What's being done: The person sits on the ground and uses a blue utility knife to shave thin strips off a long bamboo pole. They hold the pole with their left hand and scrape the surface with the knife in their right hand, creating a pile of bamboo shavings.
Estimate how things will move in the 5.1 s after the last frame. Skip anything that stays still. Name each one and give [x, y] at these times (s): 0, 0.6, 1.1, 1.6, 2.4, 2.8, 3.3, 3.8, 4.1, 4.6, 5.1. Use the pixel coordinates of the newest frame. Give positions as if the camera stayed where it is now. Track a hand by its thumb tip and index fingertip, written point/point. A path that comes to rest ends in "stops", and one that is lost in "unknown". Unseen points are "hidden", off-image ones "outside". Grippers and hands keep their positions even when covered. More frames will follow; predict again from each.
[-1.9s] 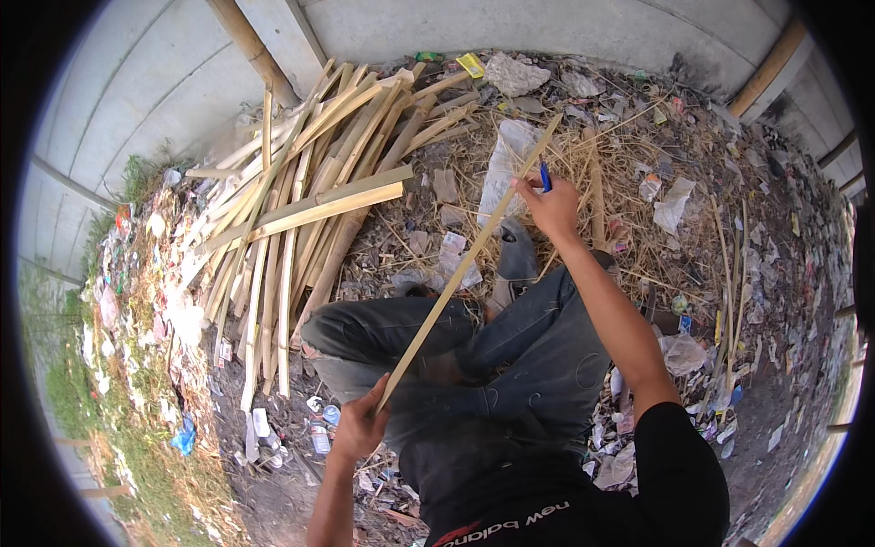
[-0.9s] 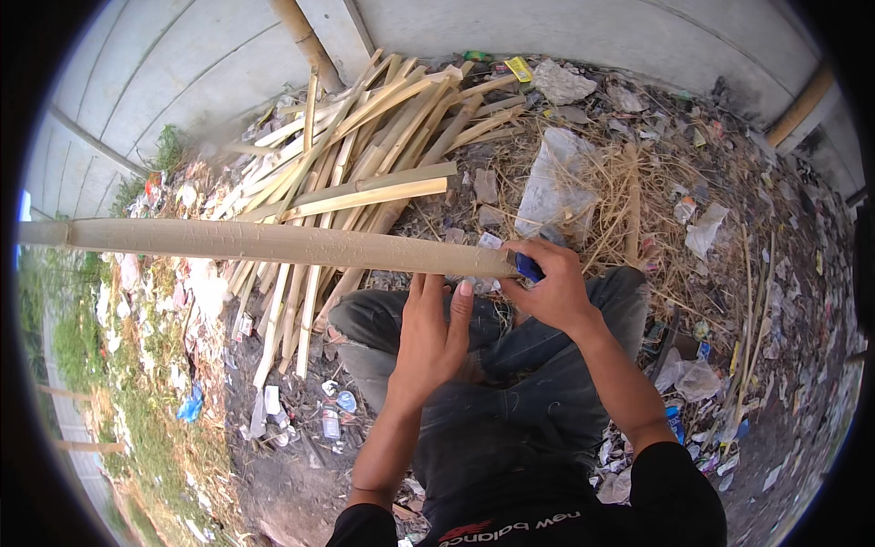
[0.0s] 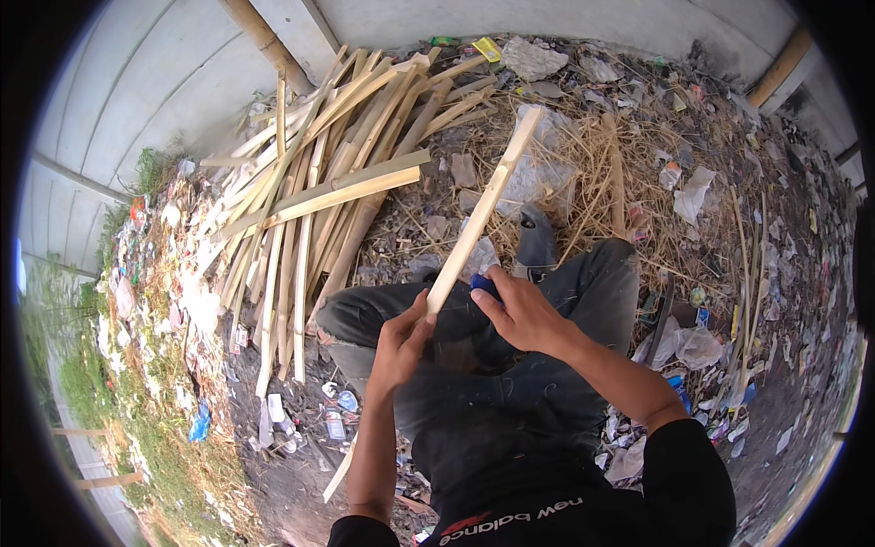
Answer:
long bamboo strip: [435, 301] [444, 309] [439, 313] [433, 299] [426, 292] [434, 301] [427, 313] [436, 321] [428, 330] [413, 346] [403, 361]
blue utility knife: [484, 286] [471, 303] [513, 228] [520, 192] [476, 276] [473, 267] [483, 246] [560, 177] [516, 214] [477, 281] [543, 195]
left hand: [433, 317]/[426, 295] [438, 335]/[434, 314] [434, 334]/[421, 312] [428, 333]/[415, 315] [432, 316]/[413, 293] [438, 325]/[425, 301] [428, 345]/[412, 323] [422, 362]/[410, 338] [448, 329]/[423, 294] [455, 301]/[437, 269] [436, 330]/[418, 301]
right hand: [474, 296]/[492, 287] [467, 307]/[491, 307] [498, 238]/[516, 244] [508, 208]/[528, 213] [472, 282]/[492, 280] [464, 282]/[486, 278] [489, 246]/[506, 247] [543, 172]/[541, 193] [497, 216]/[505, 236] [470, 288]/[490, 281] [536, 196]/[544, 217]

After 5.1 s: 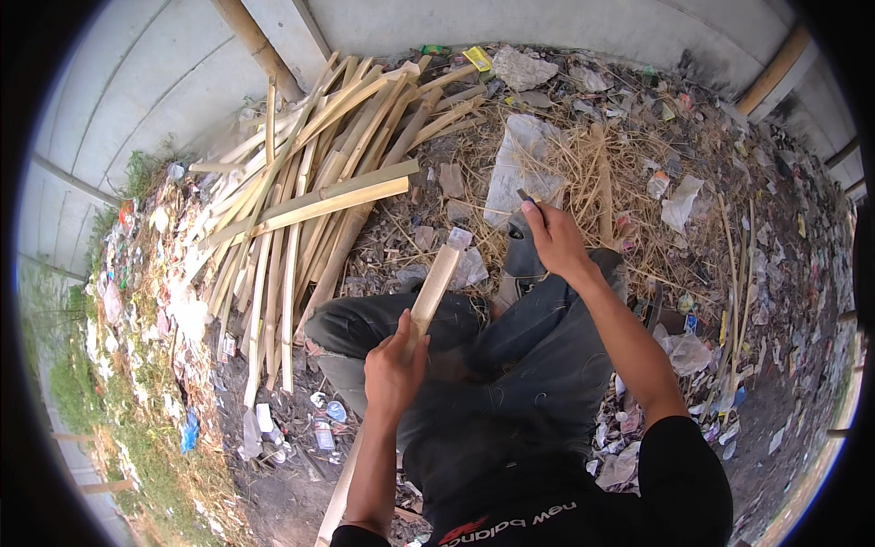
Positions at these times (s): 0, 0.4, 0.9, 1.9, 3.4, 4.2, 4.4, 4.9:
long bamboo strip: [392, 372] [396, 364] [400, 358] [421, 330] [428, 323] [421, 318] [419, 317] [420, 329]
blue utility knife: [532, 205] [458, 281] [469, 288] [469, 258] [477, 259] [461, 267] [458, 260] [483, 247]
left hand: [425, 341]/[406, 312] [431, 320]/[413, 290] [428, 324]/[418, 302] [422, 333]/[434, 328] [421, 329]/[433, 321] [415, 322]/[424, 315] [415, 321]/[426, 315] [418, 331]/[425, 320]
right hand: [525, 207]/[533, 227] [455, 276]/[478, 279] [463, 292]/[478, 292] [464, 268]/[485, 275] [451, 272]/[466, 281] [439, 288]/[468, 288] [439, 282]/[467, 283] [471, 252]/[486, 259]

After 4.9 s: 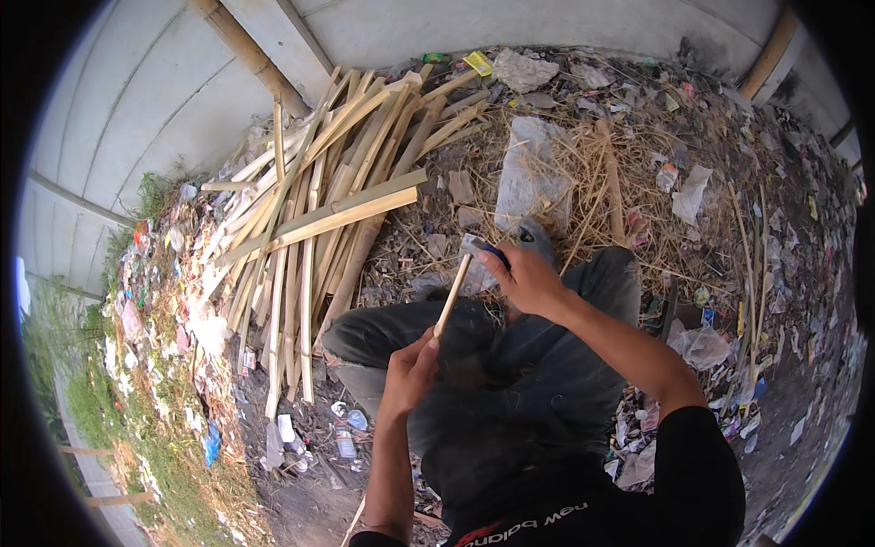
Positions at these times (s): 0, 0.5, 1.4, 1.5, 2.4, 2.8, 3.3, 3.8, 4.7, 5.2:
long bamboo strip: [436, 336] [422, 374] [418, 373] [417, 373] [426, 371] [422, 374] [420, 377] [416, 376] stops
blue utility knife: [494, 253] [485, 260] [480, 272] [469, 303] [481, 266] [489, 253] [516, 237] [493, 257] [467, 305] [474, 282]
left hand: [433, 338]/[441, 327] [445, 333]/[437, 318] [445, 330]/[427, 312] [445, 329]/[426, 311] [453, 328]/[434, 304] [453, 334]/[431, 311] [452, 343]/[427, 318] [451, 339]/[425, 315] [451, 329]/[424, 306] [455, 333]/[423, 308]
right hand: [481, 259]/[497, 265] [485, 262]/[496, 270] [474, 274]/[484, 282] [467, 291]/[479, 296] [469, 277]/[481, 283] [479, 261]/[493, 267] [501, 243]/[511, 257] [489, 257]/[500, 267] [464, 299]/[477, 307] [470, 281]/[481, 287]

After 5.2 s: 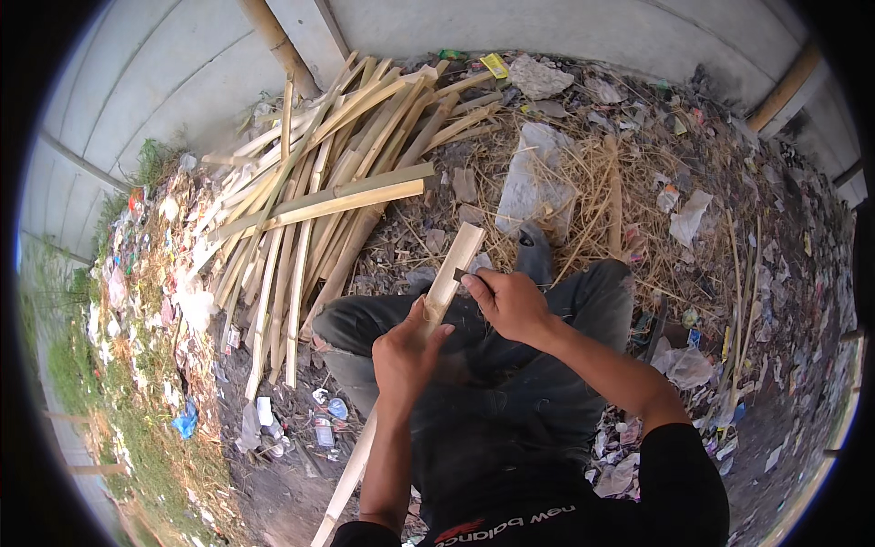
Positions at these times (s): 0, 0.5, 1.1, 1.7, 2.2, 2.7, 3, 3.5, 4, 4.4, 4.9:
blue utility knife: [473, 278] [483, 270] [468, 301] [467, 297] [460, 310] [466, 291] [464, 296] [469, 315] [462, 298] [476, 295] [463, 298]
right hand: [470, 276]/[479, 284] [469, 284]/[474, 294] [449, 307]/[461, 314] [448, 308]/[472, 304] [446, 315]/[460, 327] [447, 305]/[470, 293] [447, 307]/[469, 307] [451, 297]/[468, 325] [446, 307]/[467, 309] [466, 290]/[471, 315] [456, 301]/[478, 299]

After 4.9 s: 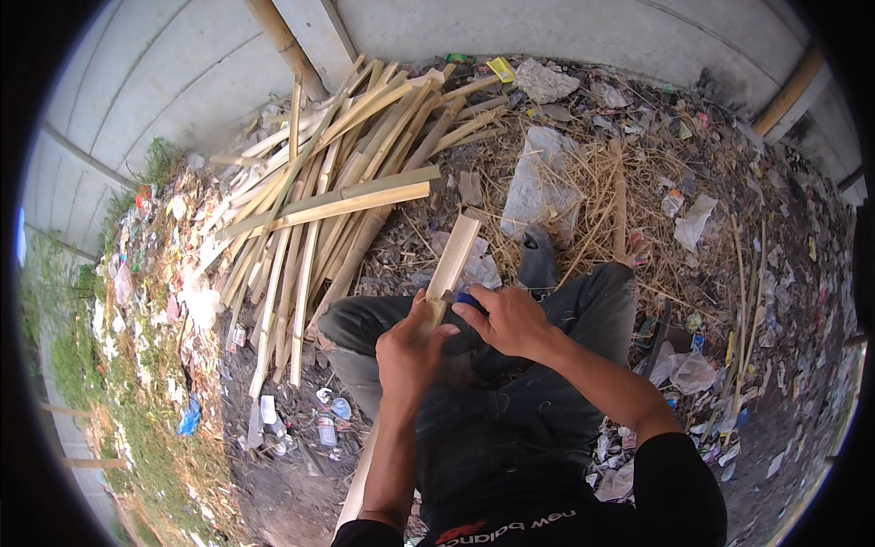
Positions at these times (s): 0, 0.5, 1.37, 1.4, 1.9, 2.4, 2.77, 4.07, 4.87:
long bamboo strip: [409, 356] [409, 365] [428, 376] [428, 378] [435, 388] [434, 392] [419, 396] [203, 209] [525, 250]
blue utility knife: [468, 301] [465, 301] [479, 327] [486, 322] [486, 339] [515, 288] [543, 249] [417, 348] [581, 193]
left hand: [455, 329]/[420, 291] [452, 335]/[420, 301] [454, 339]/[453, 328] [454, 341]/[454, 331] [459, 353]/[471, 359] [459, 353]/[471, 366] [446, 351]/[453, 349] unknown
right hand: [460, 303]/[482, 302] [461, 301]/[478, 295] [470, 330]/[493, 327] [479, 316]/[501, 316] [479, 331]/[500, 330] [490, 312]/[509, 314] [534, 249]/[543, 265] [388, 372]/[382, 341] [545, 183]/[551, 181]

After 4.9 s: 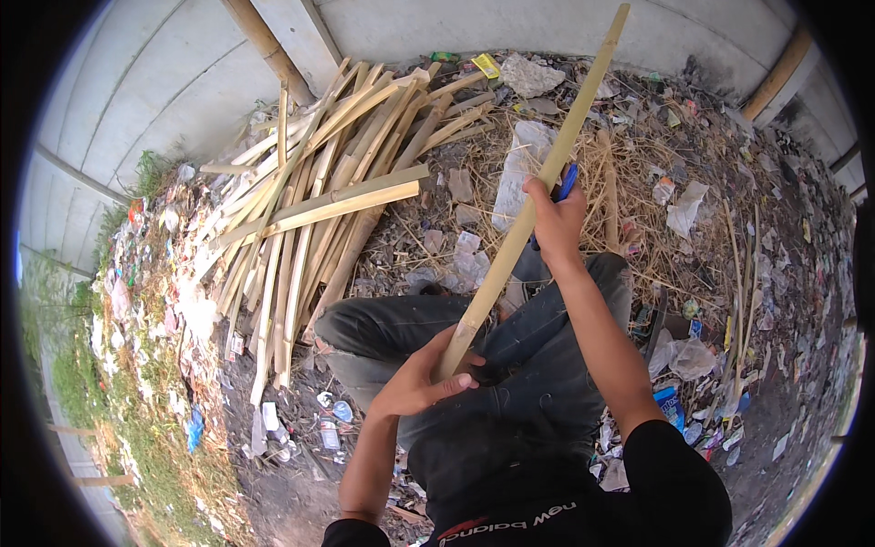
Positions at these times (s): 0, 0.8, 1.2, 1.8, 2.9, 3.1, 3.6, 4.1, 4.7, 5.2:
long bamboo strip: [514, 243] [480, 228] [475, 225] [478, 212] [476, 216] [487, 223] [494, 215] [502, 222] [523, 225] [468, 212]
blue utility knife: [567, 183] [482, 287] [477, 308] [469, 313] [469, 303] [501, 228] [466, 325] [549, 167] [592, 134] [481, 257]
left hand: [471, 374]/[472, 332] [470, 359]/[473, 343] [464, 352]/[471, 337] [462, 350]/[465, 340] [444, 368]/[443, 360] [441, 378]/[440, 371] [434, 388]/[432, 378] [418, 407]/[417, 395] [419, 427]/[422, 415] [447, 386]/[452, 366]
right hand: [531, 175]/[537, 173] [470, 304]/[491, 301] [466, 320]/[493, 316] [462, 322]/[486, 311] [462, 310]/[490, 306] [479, 264]/[499, 267] [460, 331]/[484, 318] [537, 165]/[553, 185] [574, 119]/[581, 160] [437, 285]/[459, 273]

